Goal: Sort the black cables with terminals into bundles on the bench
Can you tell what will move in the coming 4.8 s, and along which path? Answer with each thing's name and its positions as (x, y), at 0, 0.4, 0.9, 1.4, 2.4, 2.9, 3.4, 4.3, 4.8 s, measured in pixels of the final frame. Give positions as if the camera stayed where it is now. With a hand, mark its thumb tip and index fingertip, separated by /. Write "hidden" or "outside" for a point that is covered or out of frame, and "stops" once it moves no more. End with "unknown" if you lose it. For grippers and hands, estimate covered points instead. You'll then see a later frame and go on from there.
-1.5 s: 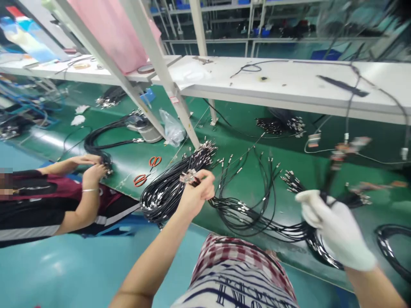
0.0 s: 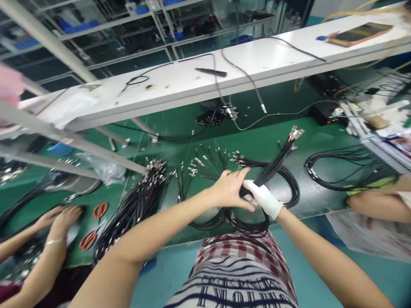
black cable bundle with terminals: (254, 218) (281, 185) hidden hidden hidden hidden hidden hidden hidden
small bunch of black cables with terminals: (200, 210) (200, 210) (200, 210) (200, 210) (201, 205) (195, 204) (195, 206) (190, 212) (188, 211)
left hand: (256, 204)/(256, 170) (271, 168)/(269, 165) (271, 176)/(262, 159) (214, 234)/(216, 232) (154, 157)/(171, 154) (161, 159)/(179, 155) (162, 169)/(172, 162) (168, 168)/(174, 183) (195, 176)/(205, 172)
right hand: (239, 182)/(237, 189) (297, 181)/(292, 183) (291, 180)/(302, 171) (234, 208)/(237, 207) (203, 197)/(201, 196) (206, 192)/(201, 193) (201, 188)/(200, 195) (204, 187)/(203, 189) (191, 179)/(192, 186)

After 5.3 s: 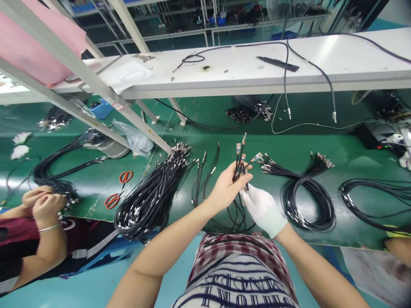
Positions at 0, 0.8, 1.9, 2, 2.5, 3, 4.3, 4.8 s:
small bunch of black cables with terminals: (234, 212) (233, 211) (231, 228) (231, 227) (229, 186) (320, 116) hidden (285, 230)
left hand: (252, 173)/(249, 172) (246, 175)/(253, 173) (269, 195)/(258, 199) (268, 198)/(257, 202) unknown
right hand: (242, 190)/(244, 198) (256, 180)/(254, 180) (248, 176)/(225, 163) (244, 186)/(220, 173) (245, 158)/(222, 78) unknown

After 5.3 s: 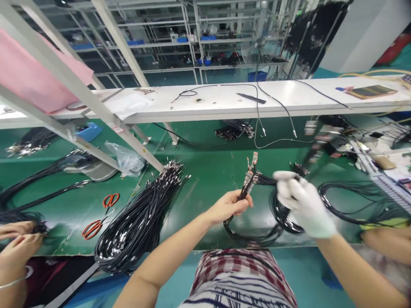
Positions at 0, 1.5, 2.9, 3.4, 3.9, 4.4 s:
small bunch of black cables with terminals: (257, 238) (244, 202) (247, 207) (248, 207) (251, 207) (254, 206)
left hand: (251, 201)/(251, 206) (246, 196)/(247, 193) (232, 184)/(233, 185) (234, 190)/(234, 191) (240, 189)/(243, 192) (245, 194)/(245, 199)
right hand: (277, 178)/(266, 173) (233, 193)/(233, 192) (235, 185)/(236, 183) (243, 178)/(244, 180) (244, 177)/(242, 174) (240, 184)/(241, 185)

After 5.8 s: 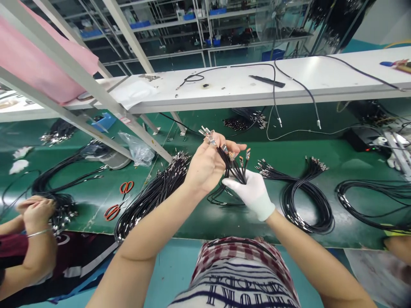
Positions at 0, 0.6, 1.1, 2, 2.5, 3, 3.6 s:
small bunch of black cables with terminals: (228, 184) (219, 169) (233, 207) (225, 211) (234, 217) (244, 207) (256, 206)
thick looped coil of black cables: (306, 201) (306, 201) (306, 201) (306, 201) (306, 201) (306, 201) (316, 200)
left hand: (223, 130)/(223, 146) (195, 116)/(204, 140) (229, 156)/(225, 150) (262, 156)/(262, 162) (231, 206)/(232, 196) (238, 189)/(235, 186) (278, 183)/(283, 173)
right hand: (223, 180)/(224, 177) (221, 199)/(225, 199) (251, 174)/(247, 188) (219, 225)/(219, 204) (233, 200)/(234, 203) (261, 209)/(262, 200) (324, 217)/(342, 218)

